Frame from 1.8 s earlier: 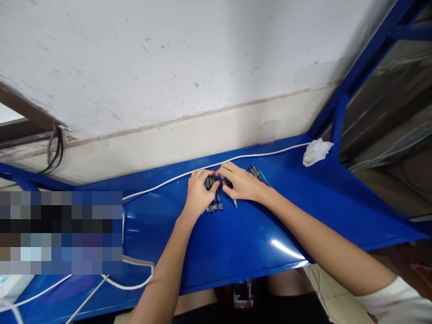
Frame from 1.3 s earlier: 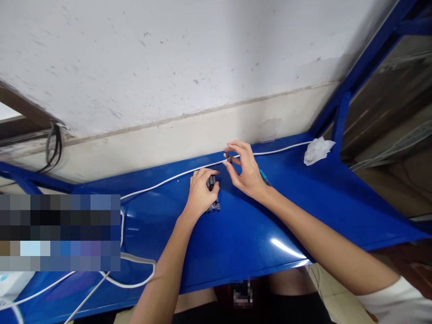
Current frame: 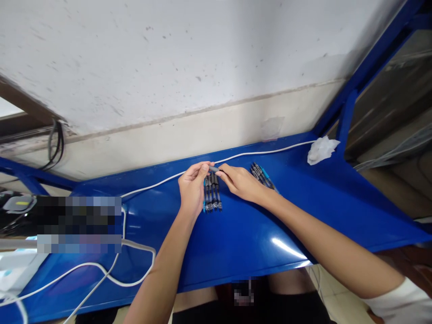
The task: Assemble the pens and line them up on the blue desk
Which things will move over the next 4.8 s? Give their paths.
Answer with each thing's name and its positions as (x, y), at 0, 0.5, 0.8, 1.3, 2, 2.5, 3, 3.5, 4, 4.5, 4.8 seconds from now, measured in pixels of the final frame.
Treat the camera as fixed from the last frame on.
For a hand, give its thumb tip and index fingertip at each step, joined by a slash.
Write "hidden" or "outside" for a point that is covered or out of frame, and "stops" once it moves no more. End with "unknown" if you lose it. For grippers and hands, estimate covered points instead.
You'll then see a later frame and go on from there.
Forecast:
black and clear retractable pen: (215, 169) (213, 170) (213, 170) (215, 171) (215, 170) (215, 168) (213, 167) (208, 167) (205, 166) stops
left hand: (208, 165)/(208, 164) (208, 166)/(208, 168) (207, 165)/(208, 170) (211, 167)/(211, 168) (216, 171)/(211, 160) (216, 169)/(211, 159) (214, 166)/(211, 169) (207, 163)/(206, 168) (199, 161)/(199, 164) (195, 160)/(196, 161) (194, 160)/(196, 161)
right hand: (218, 175)/(220, 178) (216, 177)/(220, 177) (216, 176)/(220, 176) (216, 177)/(215, 173) (218, 176)/(219, 174) (221, 175)/(218, 173) (219, 174)/(220, 171) stops

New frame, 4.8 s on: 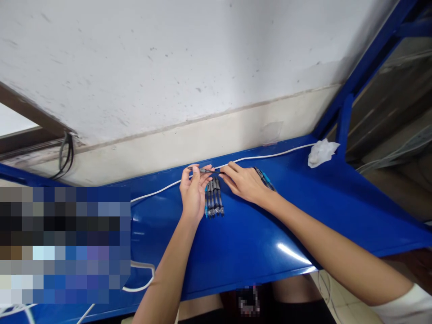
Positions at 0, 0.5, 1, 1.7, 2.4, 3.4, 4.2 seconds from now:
black and clear retractable pen: (204, 170) (197, 170) (196, 171) (212, 174) stops
left hand: (196, 166)/(198, 167) (189, 166)/(191, 167) (190, 166)/(190, 169) (215, 173)/(213, 171) (218, 176)/(212, 168) (215, 174)/(210, 166) (212, 172)/(210, 165)
right hand: (222, 176)/(222, 174) (223, 175)/(223, 173) (223, 176)/(222, 173) (221, 179)/(222, 175) (222, 178)/(220, 175) (222, 177)/(222, 179) (219, 171)/(219, 183)

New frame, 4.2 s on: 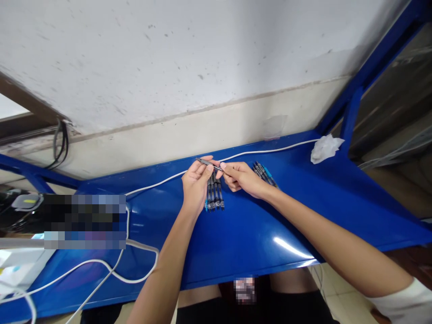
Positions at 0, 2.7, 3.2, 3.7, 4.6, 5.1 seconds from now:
black and clear retractable pen: (216, 167) (253, 164) (252, 165) (253, 163) (239, 150) (229, 189)
left hand: (213, 165)/(211, 158) (234, 267)/(231, 259) unknown
right hand: (220, 164)/(220, 176) (261, 139)/(264, 157) (263, 139)/(264, 157) (266, 135)/(264, 156) (246, 140)/(233, 150) (216, 208)/(224, 191)

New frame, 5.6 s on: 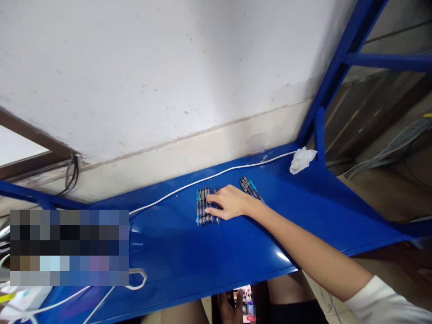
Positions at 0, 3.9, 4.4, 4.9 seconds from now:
right hand: (206, 209)/(213, 204) (216, 186)/(211, 176) (219, 179)/(223, 185) (214, 185)/(224, 187)

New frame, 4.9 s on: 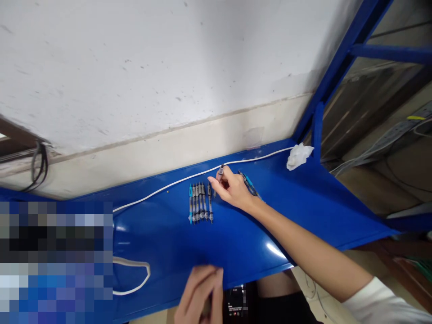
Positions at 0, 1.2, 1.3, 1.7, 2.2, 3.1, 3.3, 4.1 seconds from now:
black and clear retractable pen: (221, 173) (204, 180) (204, 176) (199, 180) (199, 177) (187, 175) (182, 174) (195, 177)
left hand: (217, 270)/(220, 255) (199, 178)/(200, 181) (197, 178)/(199, 175) (194, 176)/(193, 185) (197, 177)/(196, 177) (180, 171)/(183, 173) (173, 170)/(177, 173) (190, 173)/(193, 173)
right hand: (210, 181)/(220, 183) (206, 178)/(211, 182) (208, 176)/(210, 180) (204, 184)/(208, 187) (208, 183)/(209, 185) (210, 180)/(206, 178) stops

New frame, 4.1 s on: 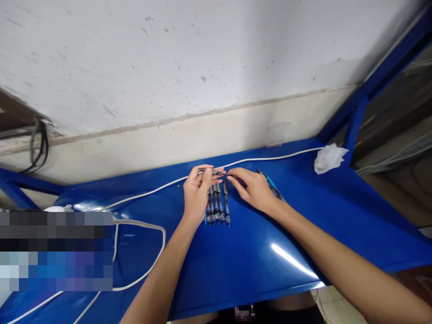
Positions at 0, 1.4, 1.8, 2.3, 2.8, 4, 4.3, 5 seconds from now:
black and clear retractable pen: (215, 174) (224, 177) (224, 176) (223, 176) (223, 176) (239, 169) (259, 175) (263, 178)
left hand: (212, 169)/(213, 168) (224, 176)/(225, 170) (224, 177)/(224, 169) (223, 177)/(224, 170) (222, 177)/(223, 171) (220, 177)/(226, 173) (197, 168)/(210, 172) (188, 167)/(202, 173)
right hand: (231, 179)/(226, 176) (230, 182)/(228, 180) (230, 181)/(226, 180) (230, 182)/(228, 181) (230, 180)/(228, 187) (254, 151)/(251, 160) (266, 145)/(266, 168) (275, 149)/(275, 172)

